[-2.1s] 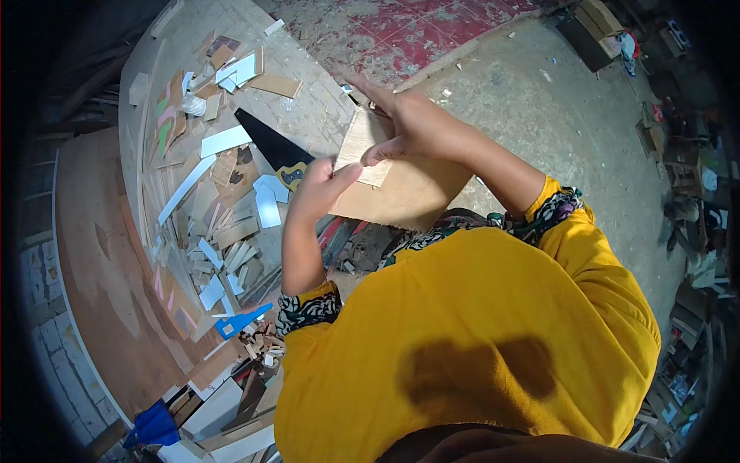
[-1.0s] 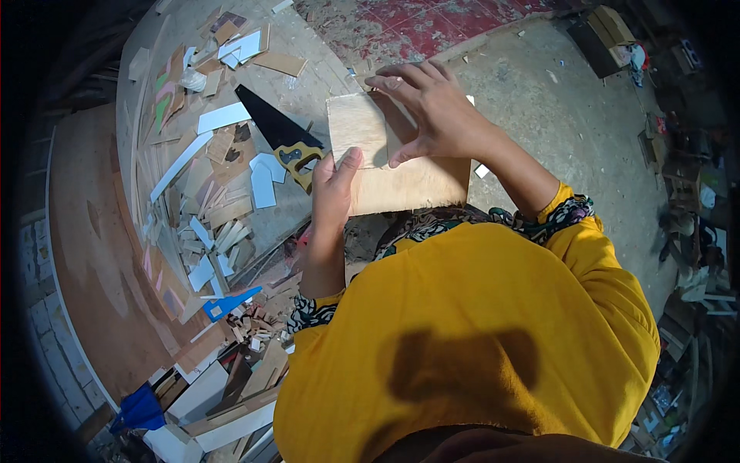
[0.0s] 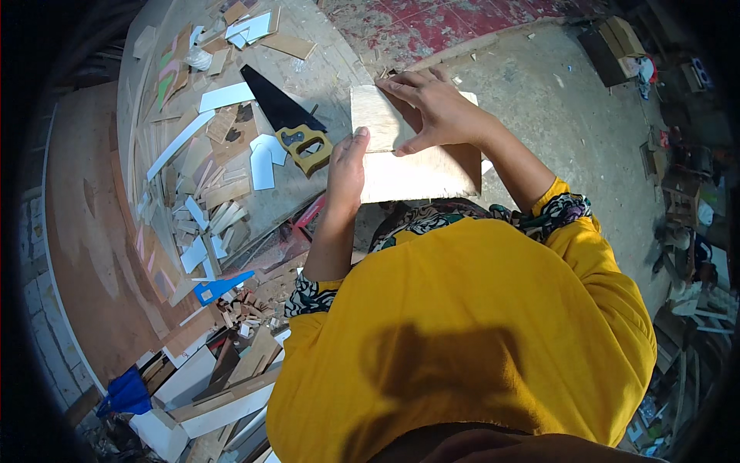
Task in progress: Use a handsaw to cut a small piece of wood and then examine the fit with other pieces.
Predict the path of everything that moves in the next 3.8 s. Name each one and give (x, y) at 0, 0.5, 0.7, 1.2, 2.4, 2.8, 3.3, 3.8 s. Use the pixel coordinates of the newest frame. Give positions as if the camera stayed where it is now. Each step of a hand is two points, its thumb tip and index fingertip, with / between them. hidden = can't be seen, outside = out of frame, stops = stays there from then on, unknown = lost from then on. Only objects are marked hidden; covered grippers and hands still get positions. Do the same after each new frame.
small pale plywood rectangle: (378, 119) (376, 120) (375, 120) (374, 127) (387, 133) (394, 134) (399, 139) (405, 157)
larger plywood board: (416, 153) (417, 153) (417, 152) (415, 144) (413, 152) (421, 157) (428, 166) (436, 177)
left hand: (364, 128)/(384, 131) (360, 130)/(381, 134) (364, 132)/(382, 132) (358, 149)/(367, 148) (379, 154)/(362, 125) (375, 152)/(365, 125) (373, 152)/(369, 127) (382, 173)/(398, 154)
right hand: (406, 151)/(384, 79) (407, 154)/(379, 80) (408, 154)/(378, 78) (410, 112)/(407, 74) (405, 110)/(399, 108) (409, 110)/(399, 104) (409, 115)/(391, 105) (411, 132)/(393, 122)

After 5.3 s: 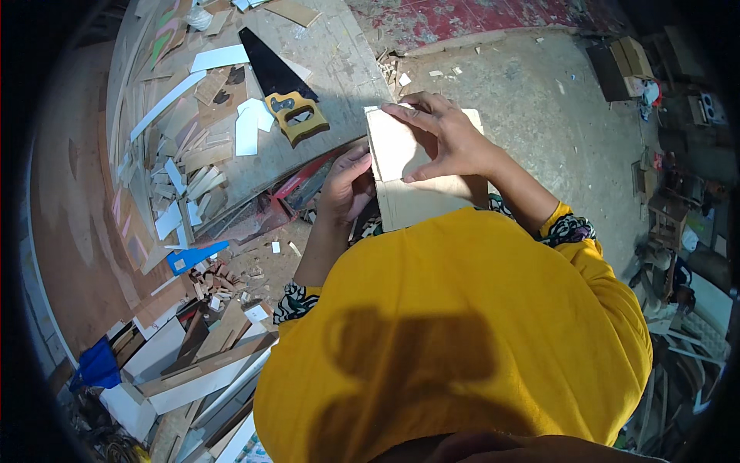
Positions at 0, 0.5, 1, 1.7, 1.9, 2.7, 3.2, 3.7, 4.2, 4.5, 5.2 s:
handsaw with yellow handle: (281, 84) (281, 84) (281, 84) (281, 84) (281, 84) (281, 84) (277, 83) (267, 70) (467, 70) (461, 93) (463, 106)
small pale plywood rectangle: (400, 144) (395, 144) (392, 142) (393, 128) (382, 112) (375, 124) (373, 114) (370, 106) (368, 99) stops
larger plywood board: (429, 170) (426, 171) (424, 168) (429, 152) (419, 131) (410, 142) (377, 158) (389, 144) (396, 108) stops
left hand: (369, 155)/(383, 138) (367, 158)/(385, 140) (367, 158)/(381, 134) (382, 147)/(361, 109) (371, 135)/(341, 97) (368, 131)/(371, 123) (343, 178)/(348, 163) (354, 161)/(355, 150) (366, 101)/(361, 100) (363, 101)/(357, 109) (362, 97)/(353, 105)
right hand: (414, 180)/(389, 110) (408, 185)/(385, 110) (404, 183)/(386, 108) (406, 170)/(393, 88) (414, 114)/(417, 38) (393, 109)/(404, 97) (310, 147)/(302, 133) (302, 104)/(296, 92) (488, 143)/(491, 138) (484, 169)/(486, 161) (483, 176)/(485, 167)

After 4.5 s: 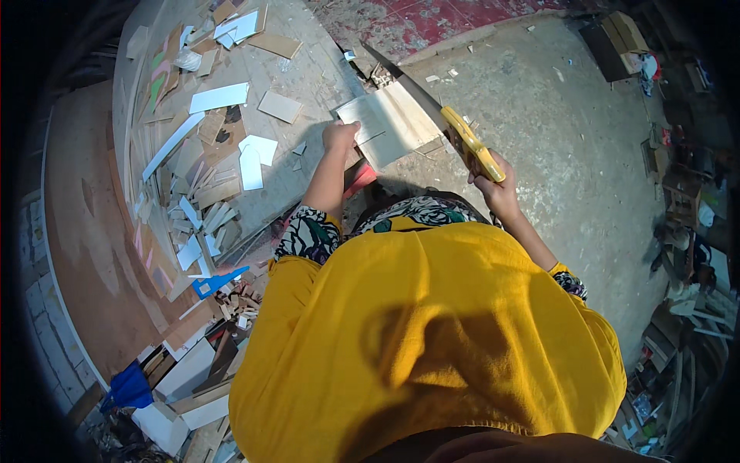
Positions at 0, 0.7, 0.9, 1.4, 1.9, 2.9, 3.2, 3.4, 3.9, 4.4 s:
handsaw with yellow handle: (437, 113) (443, 125) (439, 131) (436, 135) (429, 138) (400, 150) (390, 155) (385, 153) (379, 123) (380, 122)
small pale plywood rectangle: (361, 120) (360, 117) (361, 115) (363, 114) (369, 115) (376, 113) stops
larger plywood board: (390, 124) (387, 121) (388, 119) (393, 118) (397, 119) (407, 118) stops
left hand: (358, 122)/(353, 130) (357, 118)/(350, 127) (358, 115)/(351, 125) (356, 117)/(332, 98) (363, 120)/(366, 103) (379, 112)/(369, 91) stops
right hand: (478, 180)/(478, 172) (478, 186)/(479, 177) (475, 189)/(476, 181) (471, 191)/(472, 183) (468, 196)/(471, 186) (447, 204)/(454, 202) (437, 204)/(446, 205) (435, 204)/(439, 199) (421, 166)/(424, 160) (422, 162)/(428, 159)

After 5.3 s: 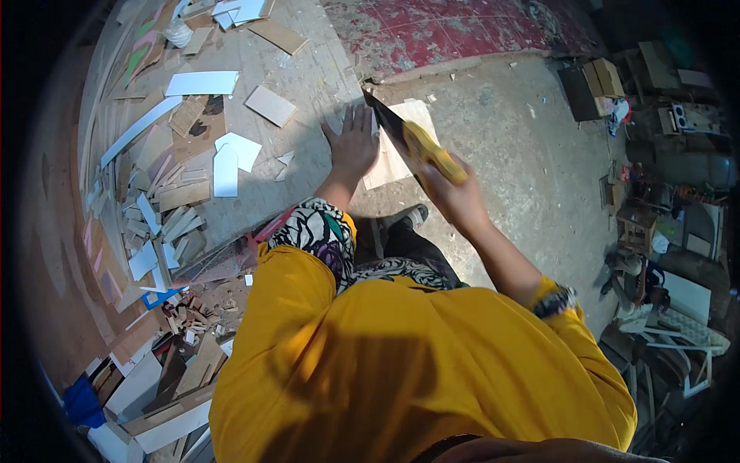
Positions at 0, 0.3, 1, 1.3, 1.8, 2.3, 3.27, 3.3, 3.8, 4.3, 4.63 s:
handsaw with yellow handle: (408, 135) (400, 132) (411, 178) (434, 185) (431, 149) (420, 134) (391, 139) (390, 134) (394, 121) (393, 131) (391, 131)
right hand: (423, 169)/(424, 164) (407, 162)/(413, 164) (420, 236)/(428, 237) (452, 238)/(455, 240) (461, 172)/(462, 177) (443, 149)/(450, 151) (397, 178)/(403, 177) (397, 178)/(402, 179) (392, 99)/(396, 108) (400, 165)/(408, 168) (395, 180)/(405, 180)

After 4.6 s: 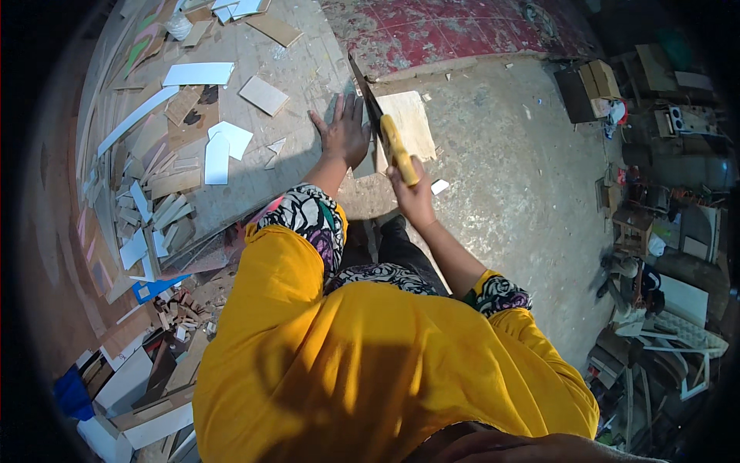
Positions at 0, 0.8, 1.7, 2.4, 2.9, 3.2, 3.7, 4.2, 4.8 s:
handsaw with yellow handle: (384, 120) (388, 117) (395, 118) (382, 116) (382, 118) (382, 113) (438, 8) (436, 141) (431, 120)
right hand: (387, 169)/(397, 170) (397, 151)/(402, 155) (406, 139)/(407, 142) (390, 112)/(390, 118) (384, 122)/(383, 122) (385, 119)/(385, 122) (451, 24)/(453, 27) (423, 153)/(431, 156) (418, 141)/(429, 132)

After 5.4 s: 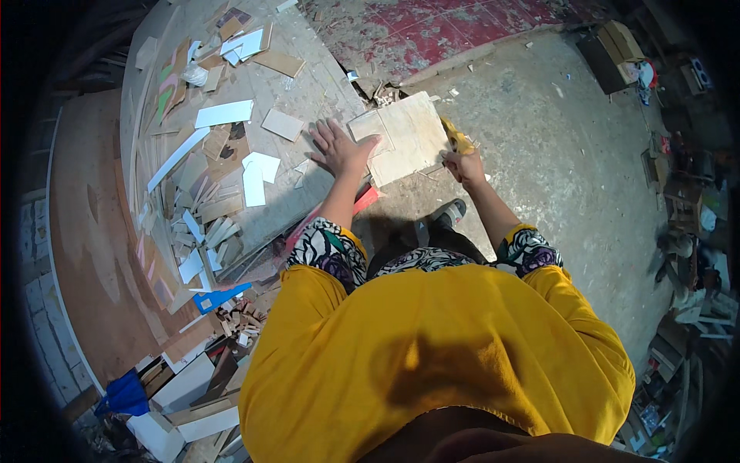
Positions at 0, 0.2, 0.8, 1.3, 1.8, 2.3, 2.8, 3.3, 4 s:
handsaw with yellow handle: (451, 132) (460, 152) (461, 156) (443, 147) (417, 153) (418, 164) (421, 161) (407, 138) (406, 139)
small pale plywood rectangle: (371, 133) (374, 134) (373, 142) (372, 139) (382, 140) (384, 141) (385, 142) hidden hidden
larger plywood board: (401, 139) (407, 142) (378, 174) stops
left hand: (375, 141)/(327, 120) (381, 144)/(344, 130) (371, 144)/(368, 123) (366, 149)/(364, 116) (381, 140)/(378, 119) unknown
right hand: (442, 152)/(449, 145) (445, 166)/(451, 160) (464, 182)/(468, 180) (458, 185)/(464, 185) (434, 201)/(444, 203) (433, 217)/(443, 218) (437, 217)/(446, 215) (423, 183)/(436, 186) (423, 184)/(430, 182)

